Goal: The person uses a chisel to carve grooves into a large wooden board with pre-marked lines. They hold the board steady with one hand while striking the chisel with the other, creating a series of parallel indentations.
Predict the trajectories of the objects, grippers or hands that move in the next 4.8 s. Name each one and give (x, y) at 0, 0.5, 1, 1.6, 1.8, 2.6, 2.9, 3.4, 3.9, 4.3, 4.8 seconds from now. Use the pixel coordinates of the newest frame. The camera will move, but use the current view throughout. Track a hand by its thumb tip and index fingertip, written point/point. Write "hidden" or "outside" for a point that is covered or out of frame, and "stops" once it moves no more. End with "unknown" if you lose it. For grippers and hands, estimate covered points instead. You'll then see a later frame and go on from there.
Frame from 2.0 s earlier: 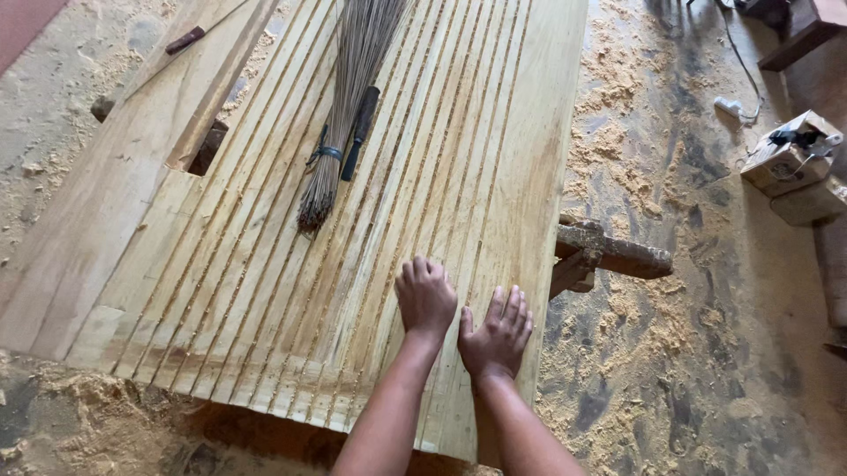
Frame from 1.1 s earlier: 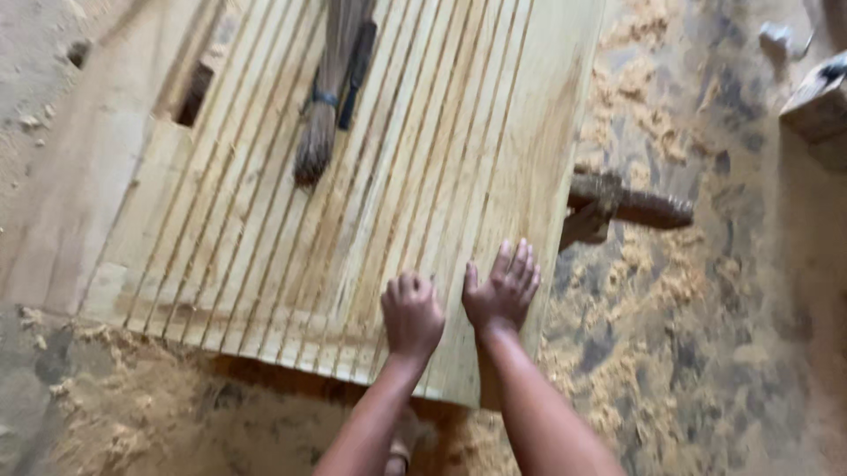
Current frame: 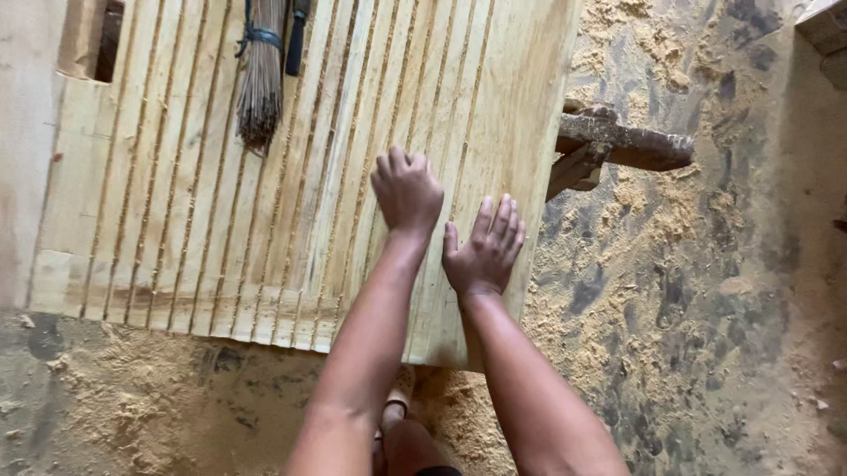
small folded piece of dark brown sandpaper: (409, 159) (409, 214) (409, 214) (409, 214) (419, 200) (431, 199) (435, 199) (447, 135) (437, 251) (430, 256) (416, 323)
left hand: (424, 163)/(421, 171) (345, 262)/(317, 215) (331, 260)/(306, 217) (339, 253)/(309, 214) (343, 254)/(312, 210) (361, 229)/(334, 183) (361, 244)/(338, 200) (364, 241)/(343, 195) (363, 243)/(345, 197) (361, 240)/(341, 195) (353, 239)/(332, 195)
right hand: (454, 226)/(494, 200) (442, 264)/(479, 234) (441, 265)/(480, 235) (394, 229)/(432, 216) (410, 204)/(426, 204) (430, 261)/(431, 260) (435, 215)/(439, 216) (449, 149)/(452, 153) (434, 257)/(443, 265) (432, 265)/(433, 275) (416, 321)/(419, 328)

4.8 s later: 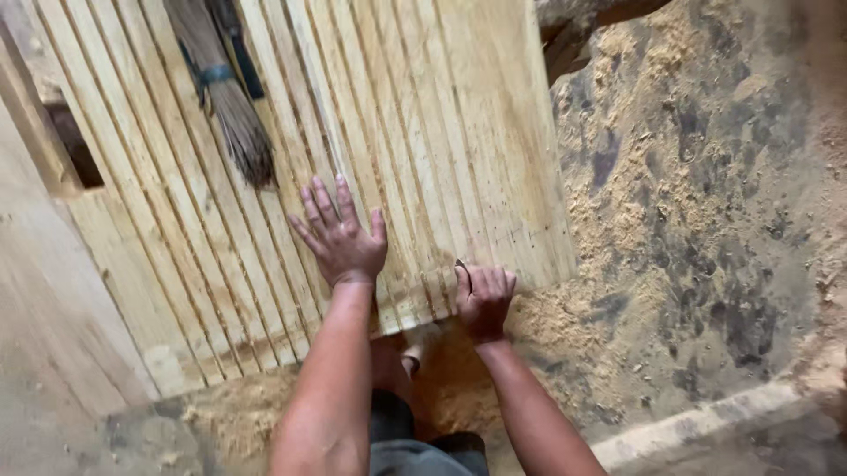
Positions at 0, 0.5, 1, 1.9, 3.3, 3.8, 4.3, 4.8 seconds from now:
small folded piece of dark brown sandpaper: (464, 272) (450, 258) (470, 329) (458, 280) (447, 317) (445, 308) (440, 286) (436, 281)
right hand: (458, 265)/(463, 270) (451, 252)/(451, 249) (464, 324)/(471, 331) (455, 274)/(460, 280) (441, 304)/(448, 310) (441, 300)/(446, 304) (432, 277)/(436, 280) (429, 274)/(434, 278)

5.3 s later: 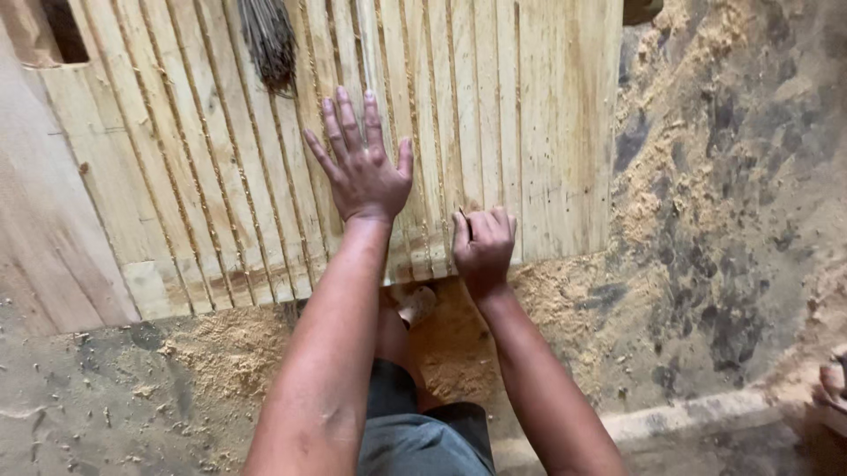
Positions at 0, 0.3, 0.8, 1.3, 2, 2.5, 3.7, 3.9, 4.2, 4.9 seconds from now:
small folded piece of dark brown sandpaper: (466, 222) (458, 196) (460, 215) (470, 187) (475, 140) (472, 156) (468, 10) (470, 67) (474, 29) outside
left hand: (405, 140)/(364, 97) (405, 139)/(365, 97) (405, 139)/(364, 96) (409, 143)/(369, 99) (414, 143)/(374, 98) (412, 139)/(372, 92) (415, 141)/(377, 92) (417, 143)/(378, 95) (420, 141)/(380, 88) (425, 144)/(386, 94)
right hand: (458, 211)/(464, 222) (453, 185)/(457, 193) (454, 200)/(459, 209) (460, 173)/(461, 177) (471, 132)/(468, 143) (466, 138)/(463, 143) outside/(463, 2) (464, 43)/(466, 55) (468, 4)/(471, 26) outside

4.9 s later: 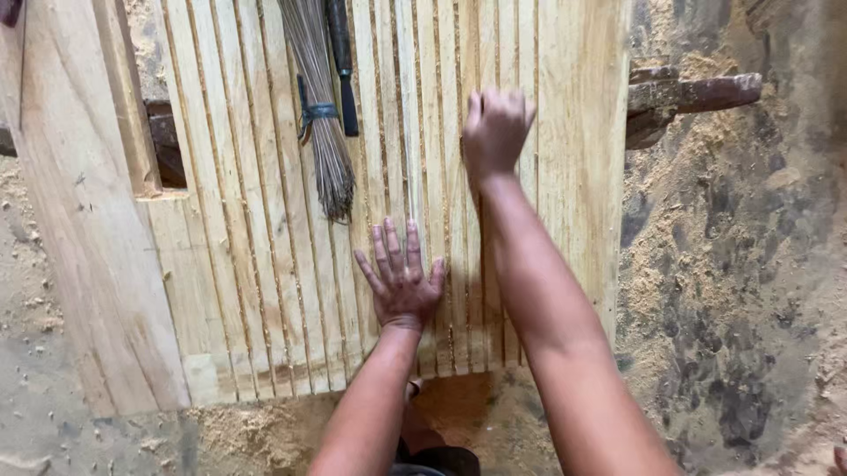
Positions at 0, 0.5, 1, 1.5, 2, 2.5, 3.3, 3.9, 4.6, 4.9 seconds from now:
small folded piece of dark brown sandpaper: (480, 100) (479, 253) (483, 269) (483, 269) (465, 268) (456, 179) (455, 123) (453, 173) (458, 71) (463, 59)
left hand: (438, 260)/(408, 222) (433, 262)/(403, 226) (436, 266)/(410, 229) (464, 270)/(426, 251) (481, 286)/(473, 288) (473, 190)/(467, 199) (472, 134)/(466, 144) (468, 174)/(466, 185) (470, 82)/(473, 96) (478, 74)/(478, 81)
right hand: (478, 95)/(476, 111) (475, 250)/(481, 253) (538, 186)/(584, 157) (538, 184)/(584, 149) (522, 195)/(565, 163) (518, 203)/(560, 166) (516, 202)/(558, 167) (517, 201)/(561, 164) (520, 190)/(563, 157) (522, 192)/(565, 156)

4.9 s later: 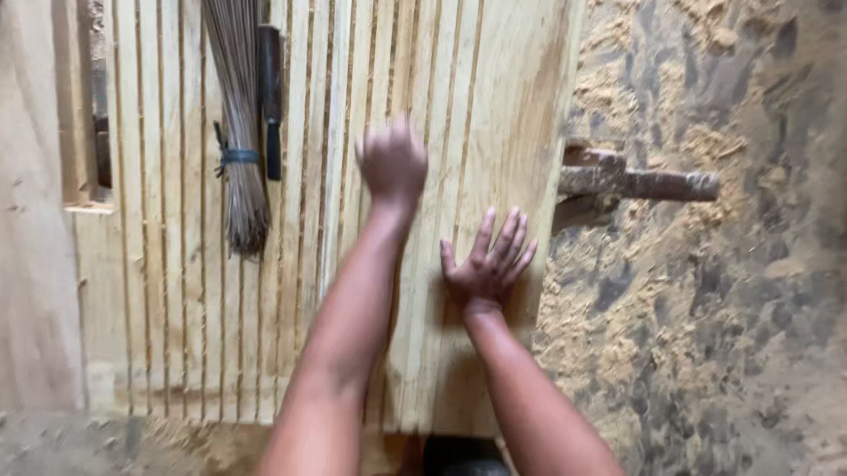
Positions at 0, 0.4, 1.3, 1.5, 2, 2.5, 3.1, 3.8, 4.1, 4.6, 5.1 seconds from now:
small folded piece of dark brown sandpaper: (408, 116) (407, 123) (405, 138) (405, 141) (399, 224) (398, 214) (397, 368) (397, 435) (397, 426) (398, 418) (397, 442)
left hand: (404, 133)/(407, 139) (393, 172)/(400, 184) (402, 102)/(411, 120) (397, 153)/(404, 156) (393, 239)/(400, 246) (394, 226)/(400, 236) (396, 373)/(396, 379) (396, 448)/(390, 461) (398, 435)/(393, 447) (398, 428)/(391, 441) (387, 450)/(385, 450)

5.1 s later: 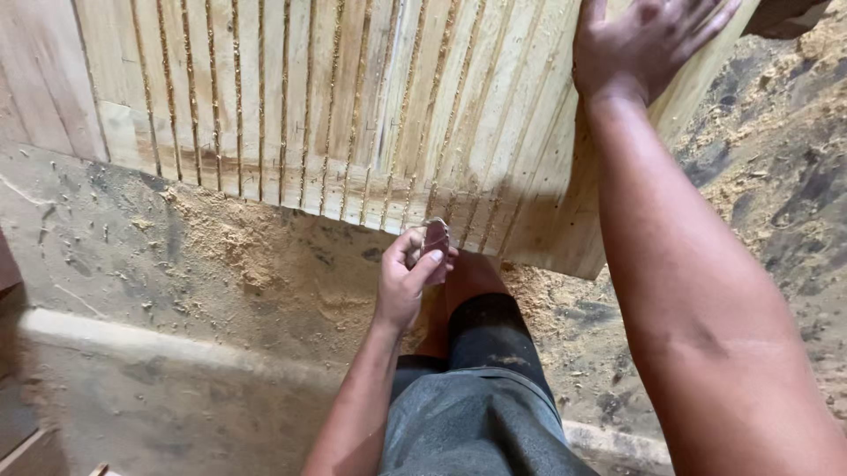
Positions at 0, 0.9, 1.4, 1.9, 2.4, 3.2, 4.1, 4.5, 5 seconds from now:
small folded piece of dark brown sandpaper: (435, 249) (425, 257) (433, 233) (444, 217) (446, 211) (426, 199) (466, 179) (465, 185) (444, 162)
left hand: (434, 251)/(432, 251) (415, 243)/(432, 246) (434, 237)/(426, 242) (446, 217)/(442, 225) (444, 223)/(439, 220) (429, 221)/(424, 218) (467, 173)/(465, 169) (465, 185)/(461, 176) (459, 155)/(455, 154)
right hand: outside outside outside outside outside (483, 194)/(530, 144) (523, 151)/(574, 101) stops

